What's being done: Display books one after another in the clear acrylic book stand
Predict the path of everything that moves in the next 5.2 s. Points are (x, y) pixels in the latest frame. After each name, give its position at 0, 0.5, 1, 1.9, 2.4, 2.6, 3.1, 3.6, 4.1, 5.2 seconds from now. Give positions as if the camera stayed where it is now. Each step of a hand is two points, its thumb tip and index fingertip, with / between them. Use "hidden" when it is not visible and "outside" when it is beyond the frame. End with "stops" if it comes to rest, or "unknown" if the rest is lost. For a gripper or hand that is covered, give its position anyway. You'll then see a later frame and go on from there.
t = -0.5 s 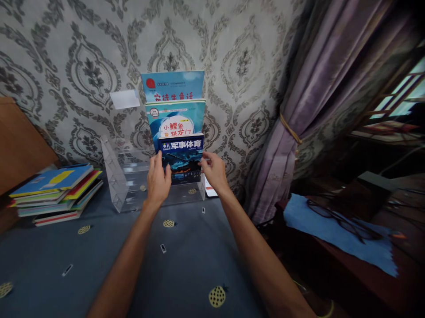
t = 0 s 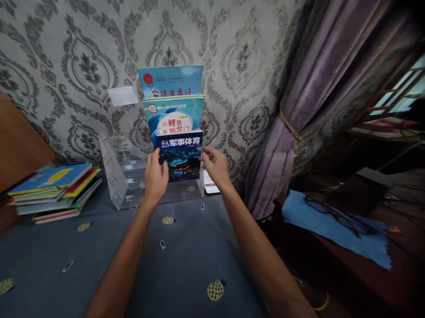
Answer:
light blue book with yellow heart: (51, 178) (51, 178) (51, 178) (45, 179) (45, 180) (45, 184) (42, 215) (71, 250) (102, 262) (164, 265)
left hand: (165, 161)/(162, 147) (165, 162)/(161, 146) (166, 162)/(161, 146) (76, 182)/(65, 172) (73, 186)/(70, 182) (69, 193)/(67, 185) (65, 237)/(64, 223) (51, 252)/(45, 243) (83, 255)/(84, 238) (159, 244)/(157, 215)
right hand: (202, 153)/(198, 148) (203, 151)/(200, 145) (206, 149)/(202, 143) (155, 195)/(169, 211) (152, 257)/(162, 263) (152, 257)/(163, 264) (152, 257)/(163, 263) (151, 257)/(162, 263) (151, 254)/(160, 260) (170, 236)/(166, 221)

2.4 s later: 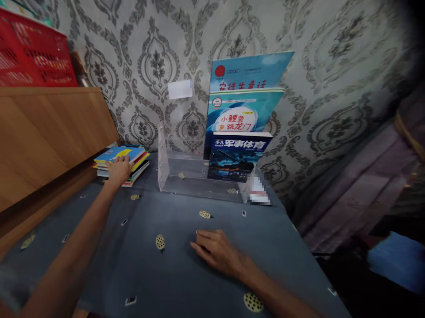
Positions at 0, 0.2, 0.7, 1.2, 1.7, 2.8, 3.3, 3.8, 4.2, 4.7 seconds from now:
light blue book with yellow heart: (120, 155) (120, 157) (119, 180) (128, 212) (149, 229) (207, 254) (207, 257) (193, 256) (195, 247) (200, 244)
left hand: (133, 163)/(131, 159) (131, 167)/(129, 162) (127, 201)/(126, 190) (115, 208)/(111, 201) (134, 219)/(135, 206) (196, 233)/(197, 206) (187, 228)/(190, 216) (192, 221)/(198, 213) (217, 252)/(208, 228) (212, 249)/(206, 232)
right hand: (192, 242)/(199, 252) (192, 242)/(199, 253) (191, 242)/(199, 252) (190, 242)/(198, 252) (192, 239)/(197, 248) (208, 230)/(204, 215) (209, 229)/(203, 215) (217, 217)/(213, 211) (223, 218)/(214, 220) (227, 219)/(219, 220)

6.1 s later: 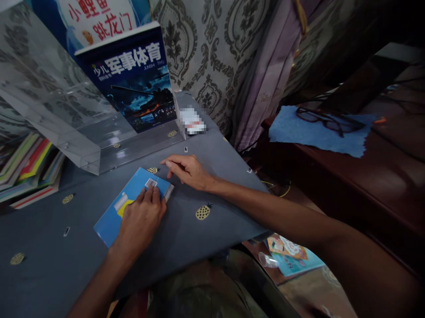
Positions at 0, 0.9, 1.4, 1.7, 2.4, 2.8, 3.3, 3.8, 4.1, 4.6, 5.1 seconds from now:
light blue book with yellow heart: (132, 208) (135, 214) (143, 220) (146, 214) (151, 196) (150, 197) (149, 198) (148, 198) (149, 198) (148, 198) (148, 202)
left hand: (159, 199)/(157, 189) (137, 200)/(135, 190) (124, 211)/(123, 200) (127, 211)/(124, 202) (158, 214)/(153, 203) (173, 220)/(168, 206) (172, 221)/(170, 208) (169, 220)/(170, 208) (171, 222)/(170, 208) (174, 223)/(170, 208) (109, 228)/(133, 211)
right hand: (166, 163)/(159, 167) (161, 188)/(164, 189) (161, 184)/(166, 185) (161, 181)/(162, 184) (157, 172)/(151, 168) (169, 189)/(161, 189) (178, 195)/(172, 200) (180, 197)/(176, 205) (182, 200)/(178, 209) (187, 219)/(184, 222) (183, 217)/(179, 220)

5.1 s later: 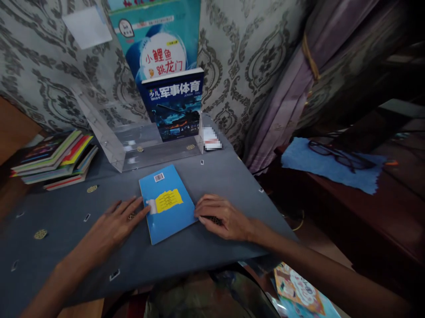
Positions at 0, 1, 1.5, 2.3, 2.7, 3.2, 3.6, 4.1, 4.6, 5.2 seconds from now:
light blue book with yellow heart: (167, 201) (172, 195) (179, 165) (174, 195) (173, 197) (174, 198) (173, 197) (173, 196) (169, 188) (169, 186)
left hand: (128, 219)/(151, 208) (150, 204)/(157, 191) (151, 164)/(148, 177) (150, 183)/(151, 181) (157, 180)/(159, 173) (157, 179)/(158, 171) (156, 180)/(158, 172) (156, 179)/(159, 171) (153, 171)/(157, 167) (153, 171)/(156, 166)
right hand: (199, 219)/(194, 222) (202, 232)/(190, 193) (202, 173)/(198, 160) (179, 165)/(179, 162) (160, 182)/(153, 173) (178, 178)/(171, 167) (185, 188)/(179, 176) (196, 226)/(185, 201) (190, 212)/(180, 192) (181, 181)/(176, 170)

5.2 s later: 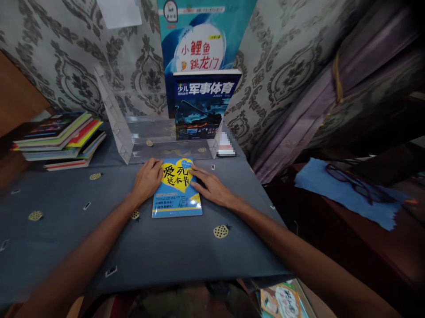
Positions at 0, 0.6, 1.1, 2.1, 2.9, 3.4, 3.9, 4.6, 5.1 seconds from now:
light blue book with yellow heart: (177, 186) (176, 188) (175, 188) (180, 186) (180, 185) (178, 188) (153, 194) stops
left hand: (162, 168)/(164, 164) (162, 168)/(164, 164) (161, 168)/(164, 164) (192, 213)/(195, 201) (193, 214)/(195, 201) (182, 192)/(178, 200) (186, 186)/(181, 178) stops
right hand: (191, 184)/(185, 171) (199, 230)/(188, 216) (175, 214)/(167, 205) (198, 191)/(191, 192) (198, 212)/(188, 196) (192, 227)/(184, 214) (157, 258)/(145, 243) (200, 171)/(191, 164) (200, 174)/(191, 162)

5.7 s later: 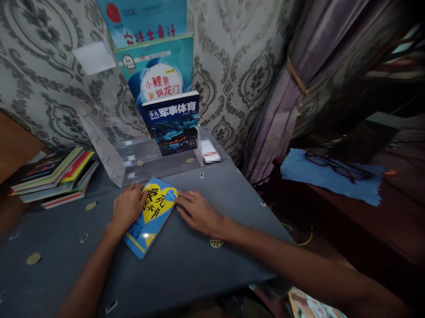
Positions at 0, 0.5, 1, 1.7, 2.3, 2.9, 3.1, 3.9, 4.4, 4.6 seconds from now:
light blue book with yellow heart: (147, 215) (158, 218) (165, 207) (167, 198) (165, 189) (168, 191) (168, 190) (164, 189) stops
left hand: (147, 190)/(144, 190) (153, 187)/(151, 192) (149, 182)/(150, 184) (138, 179)/(137, 174) (151, 189)/(148, 180) (160, 198)/(150, 187) (160, 197)/(151, 187) (160, 198)/(151, 191) stops
right hand: (178, 207)/(173, 204) (176, 205)/(173, 192) (179, 201)/(181, 179) (178, 193)/(178, 188) (188, 191)/(184, 185) (191, 195)/(185, 180) stops

